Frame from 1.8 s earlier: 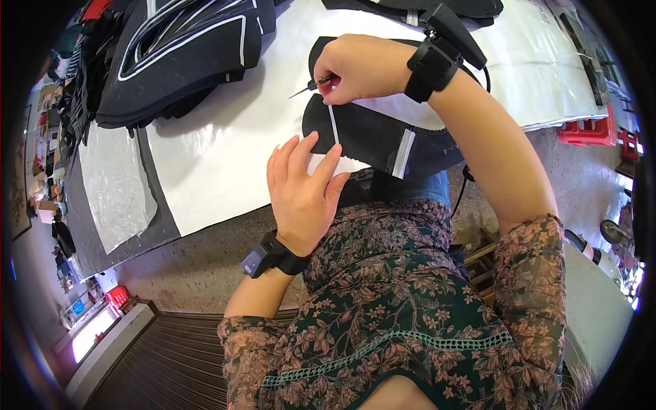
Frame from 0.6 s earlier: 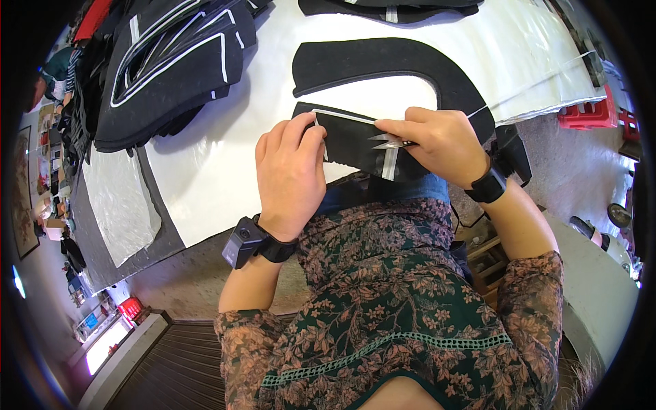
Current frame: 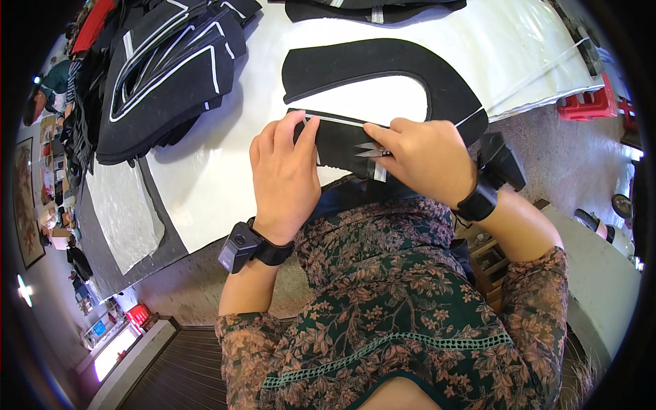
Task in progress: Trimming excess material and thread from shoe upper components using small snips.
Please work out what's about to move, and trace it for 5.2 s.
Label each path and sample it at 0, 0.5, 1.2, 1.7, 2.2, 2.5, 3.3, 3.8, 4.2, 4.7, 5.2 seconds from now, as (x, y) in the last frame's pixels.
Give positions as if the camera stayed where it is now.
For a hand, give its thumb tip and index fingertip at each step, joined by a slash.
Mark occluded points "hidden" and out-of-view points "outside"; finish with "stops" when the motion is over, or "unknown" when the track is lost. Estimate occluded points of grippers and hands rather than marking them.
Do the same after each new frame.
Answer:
small metal snips: (377, 150) (390, 146) (411, 106) (408, 106) (422, 104) (420, 99) (404, 118) (405, 104) (401, 106) (403, 112) (398, 98)
black U-shaped shoe upper: (453, 100) (445, 82) (442, 72) (439, 72) (439, 74) (441, 73) (424, 87) (421, 133) (421, 141) (421, 153) (419, 148)
thin white tape strip: (359, 124) (362, 130) (390, 124) (392, 124) (406, 122) (405, 119) (397, 134) (402, 127) (398, 128) (396, 133) (397, 125)
left hand: (307, 150)/(316, 118) (339, 163)/(336, 139) (363, 165)/(361, 143) (364, 164)/(363, 143) (394, 160)/(398, 144) (394, 159)/(398, 145) (380, 167)/(396, 154) (389, 160)/(407, 146) (378, 162)/(401, 148) (370, 165)/(386, 157) (377, 162)/(396, 150)
right hand: (380, 160)/(373, 133) (392, 156)/(373, 128) (402, 120)/(412, 117) (407, 118)/(414, 115) (420, 122)/(424, 119) (417, 112)/(424, 110) (410, 128)/(414, 121) (413, 121)/(418, 112) (409, 122)/(414, 114) (406, 125)/(411, 116) (404, 114)/(411, 105)

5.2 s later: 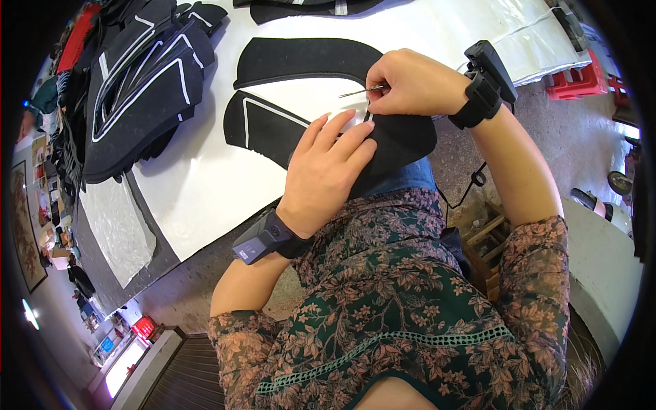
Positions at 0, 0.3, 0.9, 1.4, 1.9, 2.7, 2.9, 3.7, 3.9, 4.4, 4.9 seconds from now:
small metal snips: (370, 89) (373, 85) (370, 98) (370, 84) (359, 123) (362, 114) (359, 108) (353, 107) (361, 96) (356, 88) (362, 94)
black U-shaped shoe upper: (395, 138) (396, 136) (387, 152) (390, 150) (347, 172) (364, 168) (367, 167) (334, 176) (331, 178) (330, 175) (289, 177)
thin white tape strip: (370, 117) (373, 116) (367, 121) (374, 112) (347, 142) (358, 137) (358, 131) (353, 130) (359, 126) (360, 118) (360, 126)
left hand: (352, 157)/(371, 142) (350, 159)/(366, 144) (350, 156)/(368, 144) (356, 155)/(373, 138) (322, 173)/(326, 155) (343, 169)/(358, 153) (346, 166)/(360, 152) (352, 165)/(358, 153) (351, 167)/(359, 152) (357, 166)/(366, 145) (344, 174)/(359, 153)
right hand: (377, 105)/(384, 95) (379, 104)/(386, 95) (377, 114)/(385, 107) (379, 102)/(381, 93) (362, 130)/(370, 123) (368, 126)/(375, 117) (369, 122)/(376, 113) (361, 124)/(372, 113) (369, 118)/(375, 107) (365, 108)/(369, 94) (369, 112)/(378, 100)

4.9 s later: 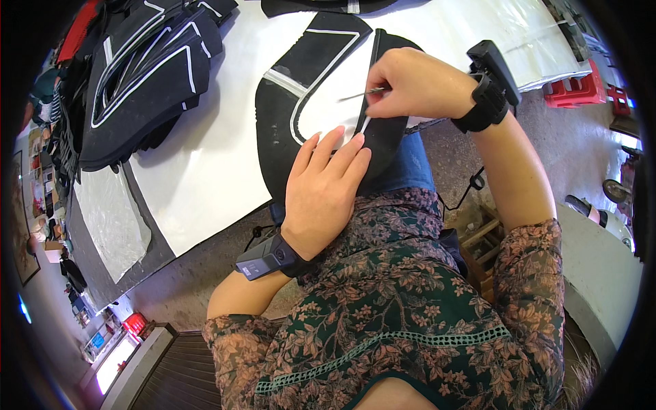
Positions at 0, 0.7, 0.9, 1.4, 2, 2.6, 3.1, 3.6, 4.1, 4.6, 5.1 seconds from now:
small metal snips: (369, 92) (373, 78) (368, 69) (367, 96) (377, 80) (397, 62) (392, 50) (424, 89) (437, 107) (435, 98) (428, 59)
black U-shaped shoe upper: (292, 172) (290, 170) (290, 171) (279, 178) (277, 181) (279, 180) (273, 171) (266, 146) (264, 162) (260, 159) (260, 144)
thin white tape strip: (365, 124) (367, 113) (363, 107) (361, 127) (368, 116) (382, 96) (383, 83) (402, 77) (404, 93) (404, 89) (509, 29)
left hand: (348, 171)/(364, 150) (350, 167)/(366, 145) (352, 166)/(366, 145) (352, 167)/(365, 148) (352, 167)/(364, 152) (365, 147)/(372, 135) (373, 121)/(379, 111) (373, 110)/(383, 98) (383, 113)/(398, 88) (385, 112)/(393, 84) (382, 141)/(398, 97)
right hand: (376, 110)/(384, 99) (379, 100)/(387, 88) (372, 91)/(382, 80) (370, 114)/(381, 105) (378, 99)/(388, 91) (395, 84)/(404, 77) (390, 68)/(401, 65) (429, 87)/(424, 80) (432, 114)/(434, 97) (420, 98)/(441, 98) (432, 64)/(436, 74)

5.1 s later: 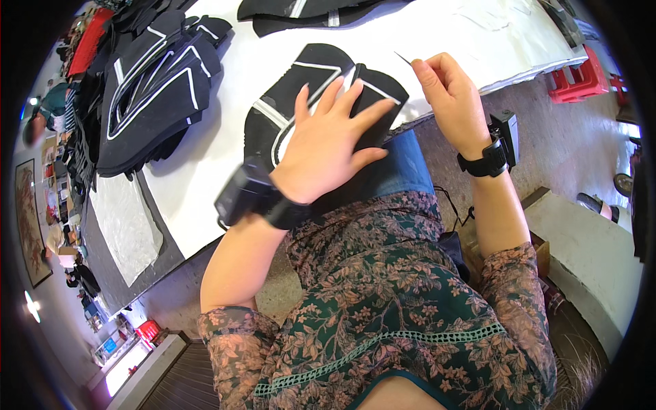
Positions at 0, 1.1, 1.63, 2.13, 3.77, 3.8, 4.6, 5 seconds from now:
small metal snips: (410, 63) (404, 71) (407, 75) (399, 80) (265, 96) (243, 102) (287, 102) (289, 105)
black U-shaped shoe upper: (263, 154) (140, 94) (156, 93) (153, 110) stops
black U-shaped shoe upper: hidden outside outside outside (402, 137) (399, 140) (384, 135) (386, 137)
thin white tape strip: (497, 31) (497, 31) (497, 31) (497, 31) hidden hidden (294, 135) (298, 135)
left hand: (372, 146)/(383, 102) (94, 73)/(93, 71) (116, 87)/(111, 81) (361, 11)/outside (333, 193)/(325, 153) (339, 191)/(331, 151) (313, 176)/(289, 153) (314, 175)/(294, 149)
right hand: (413, 66)/(421, 77) (393, 78)/(398, 77) (391, 80)/(395, 77) (384, 84)/(389, 83) (298, 76)/(287, 66) (265, 90)/(255, 81) (298, 113)/(301, 105) (303, 113)/(306, 107)

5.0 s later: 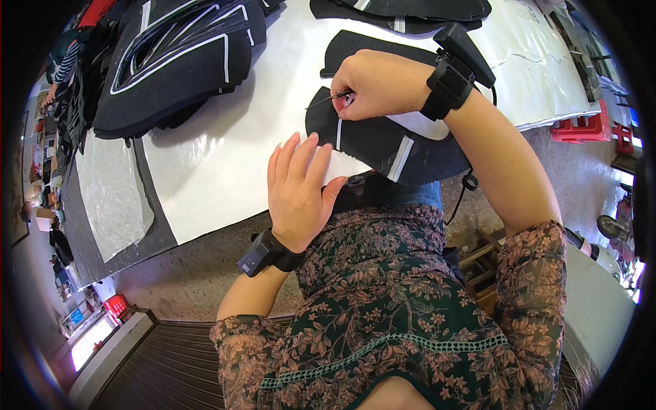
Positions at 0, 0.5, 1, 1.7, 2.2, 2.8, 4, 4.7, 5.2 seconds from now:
small metal snips: (332, 97) (321, 76) (326, 75) (408, 149) (400, 152) (406, 150) (412, 119) (418, 115) (417, 111)
black U-shaped shoe upper: (436, 156) (437, 155) (439, 158) (475, 111) (474, 111) (471, 96) (457, 93) (452, 91) (448, 86)
thin white tape strip: (339, 132) (335, 115) (335, 107) (382, 117) (380, 122) (379, 129) (396, 136) (399, 134) (406, 129)
left hand: (342, 176)/(328, 145) (344, 176)/(338, 144) (334, 137)/(339, 122) (333, 136)/(338, 119) (328, 137)/(340, 108) (335, 156)/(336, 129) (377, 160)/(383, 146) (386, 168)/(396, 155) (394, 163)/(413, 149)
right hand: (347, 110)/(348, 104) (338, 90)/(340, 81) (345, 93)/(344, 73) (416, 146)/(396, 126) (408, 153)/(394, 132) (408, 155)/(395, 135) (414, 131)/(419, 131) (418, 130)/(424, 128) (422, 128)/(428, 124)

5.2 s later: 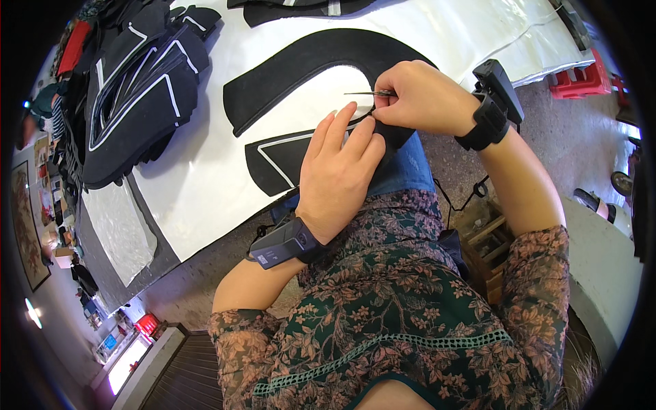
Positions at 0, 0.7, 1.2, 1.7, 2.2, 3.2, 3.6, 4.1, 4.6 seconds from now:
small metal snips: (376, 93) (375, 75) (381, 84) (378, 93) (380, 93) (376, 106) (370, 101) (365, 90) (359, 106)
black U-shaped shoe upper: (395, 59) (404, 110) (406, 128) (401, 142) (395, 149) (378, 161) (381, 158) (383, 156) (353, 166)
thin white tape strip: (370, 115) (378, 105) (377, 116) (372, 124) (374, 123) (365, 131) (366, 127) (367, 118) (356, 135)
left hand: (358, 154)/(376, 135) (365, 150)/(384, 128) (356, 155)/(374, 142) (351, 158)/(368, 148) (353, 156)/(369, 144) (343, 171)/(358, 156) (350, 164)/(366, 150) (353, 159)/(371, 141) (330, 187)/(335, 161)
right hand: (384, 110)/(392, 105) (383, 97)/(391, 87) (383, 105)/(391, 97) (380, 113)/(390, 105) (386, 112)/(394, 105) (377, 124)/(384, 119) (378, 119)/(387, 113) (376, 109)/(381, 100) (365, 118)/(374, 113)

